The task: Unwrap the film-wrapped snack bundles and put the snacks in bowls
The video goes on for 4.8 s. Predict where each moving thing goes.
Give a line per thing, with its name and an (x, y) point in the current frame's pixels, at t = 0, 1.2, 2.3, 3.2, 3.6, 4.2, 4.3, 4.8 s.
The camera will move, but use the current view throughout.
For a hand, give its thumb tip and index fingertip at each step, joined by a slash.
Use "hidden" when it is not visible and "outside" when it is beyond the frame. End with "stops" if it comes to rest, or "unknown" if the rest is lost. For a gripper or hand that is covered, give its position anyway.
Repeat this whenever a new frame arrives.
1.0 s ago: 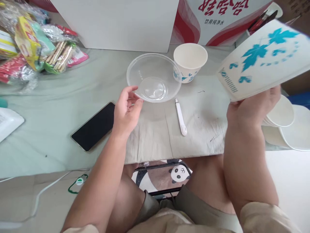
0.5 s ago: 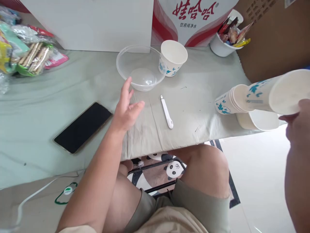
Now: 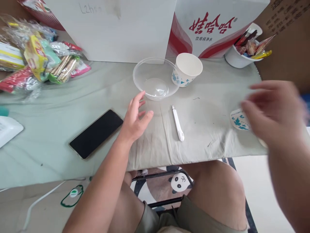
film-wrapped green and yellow snack bundle: (41, 57) (41, 57) (68, 52) (146, 114) (152, 116) (154, 115) (153, 115) (137, 104)
white utility knife: (178, 124) (178, 124) hidden (175, 119) (168, 130) (160, 130) (161, 134) (157, 137)
left hand: (153, 111)/(145, 93) (101, 106)/(100, 98) (62, 108)/(71, 105) (142, 112)/(134, 102) (155, 125)/(148, 111) (152, 127)/(149, 115) (151, 126)/(147, 115) (137, 119)/(122, 102)

